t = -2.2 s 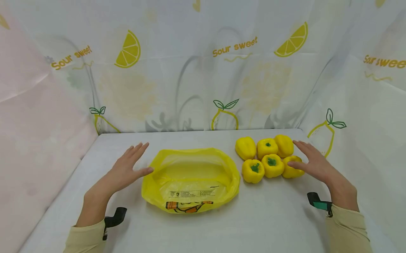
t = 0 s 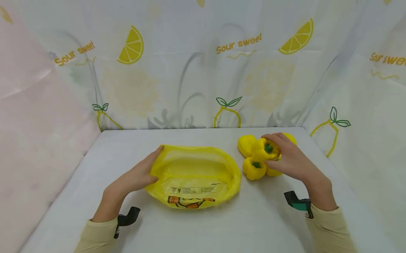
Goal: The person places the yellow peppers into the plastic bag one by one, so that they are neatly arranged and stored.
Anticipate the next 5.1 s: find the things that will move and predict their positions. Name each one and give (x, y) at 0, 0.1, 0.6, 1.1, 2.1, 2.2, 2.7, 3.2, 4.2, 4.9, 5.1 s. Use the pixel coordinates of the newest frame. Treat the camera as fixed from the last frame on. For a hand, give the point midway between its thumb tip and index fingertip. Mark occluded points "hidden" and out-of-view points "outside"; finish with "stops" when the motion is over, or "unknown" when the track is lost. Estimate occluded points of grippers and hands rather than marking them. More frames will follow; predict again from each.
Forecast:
yellow bell pepper: (265, 150) (256, 152) (224, 158) (196, 164) (180, 161) stops
yellow bell pepper: (254, 169) (254, 169) (254, 169) (254, 169) (254, 169) (254, 169) (254, 169) (254, 169) (249, 167) (247, 151) (245, 149)
left hand: (155, 162) (155, 162) (156, 160) (160, 161) stops
right hand: (260, 151) (253, 151) (220, 160) (191, 166) (176, 160) (177, 160) (191, 159) (221, 147) (246, 164) (245, 151) (240, 149)

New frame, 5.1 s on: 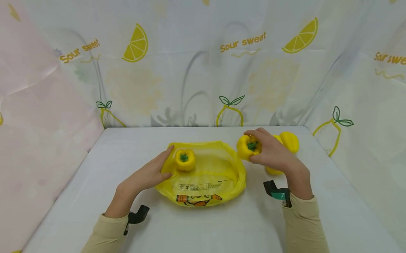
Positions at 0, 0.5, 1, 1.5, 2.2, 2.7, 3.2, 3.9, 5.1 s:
yellow bell pepper: (249, 147) (219, 158) (209, 158) (204, 159) stops
yellow bell pepper: (274, 170) (274, 170) (274, 170) (274, 170) (274, 170) (274, 170) (274, 170) (276, 162) (269, 150)
right hand: (243, 147) (214, 157) (203, 157) (200, 158) (207, 150) (230, 137) (259, 139) (271, 152) (264, 149)

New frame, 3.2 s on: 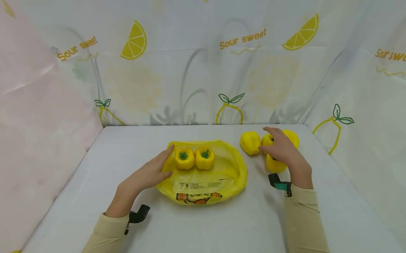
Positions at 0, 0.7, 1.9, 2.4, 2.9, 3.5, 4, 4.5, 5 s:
yellow bell pepper: (275, 164) (277, 161) (270, 149) (245, 153) (227, 159) (222, 157) stops
right hand: (259, 137) (271, 151) (264, 147) (239, 152) (222, 158) (216, 155) (232, 139) (242, 137) (244, 141)

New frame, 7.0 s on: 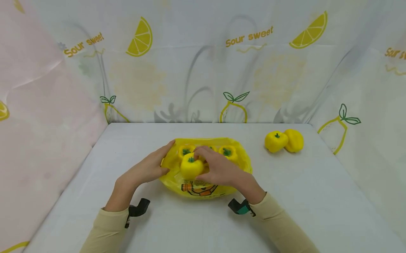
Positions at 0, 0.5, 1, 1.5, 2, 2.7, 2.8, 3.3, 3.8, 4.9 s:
yellow bell pepper: (192, 166) (186, 173) stops
yellow bell pepper: (276, 141) (276, 141) (276, 141) (276, 141) (276, 141) (274, 141) (273, 141) (272, 142) (264, 139) (221, 156)
right hand: (192, 170) (184, 178) (191, 172) (219, 144) (251, 130) (269, 135) (268, 137) (266, 139) (259, 135) (215, 156)

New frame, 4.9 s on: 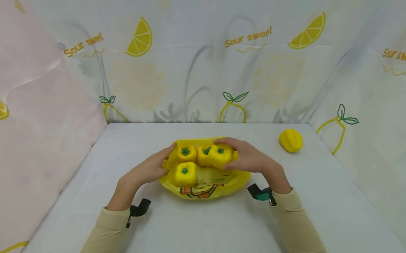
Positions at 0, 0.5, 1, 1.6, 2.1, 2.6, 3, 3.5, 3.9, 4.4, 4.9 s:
yellow bell pepper: (220, 155) (207, 172) stops
yellow bell pepper: (291, 140) (291, 140) (291, 140) (291, 140) (291, 140) (291, 140) (285, 136) (284, 139) (284, 145) (277, 140) (266, 137)
right hand: (215, 155) (203, 172) (205, 170) (226, 151) (251, 132) (272, 128) (286, 132) (287, 136) (281, 142) (273, 137) (259, 136)

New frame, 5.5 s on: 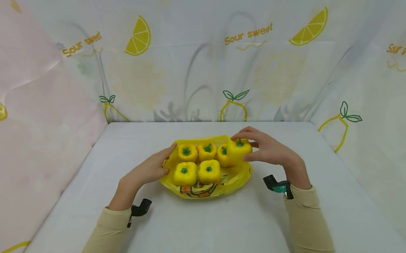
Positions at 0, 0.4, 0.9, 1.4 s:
yellow bell pepper: (239, 151) (231, 165) (230, 168) (230, 170)
right hand: (235, 150) (227, 162) (226, 168) (228, 170)

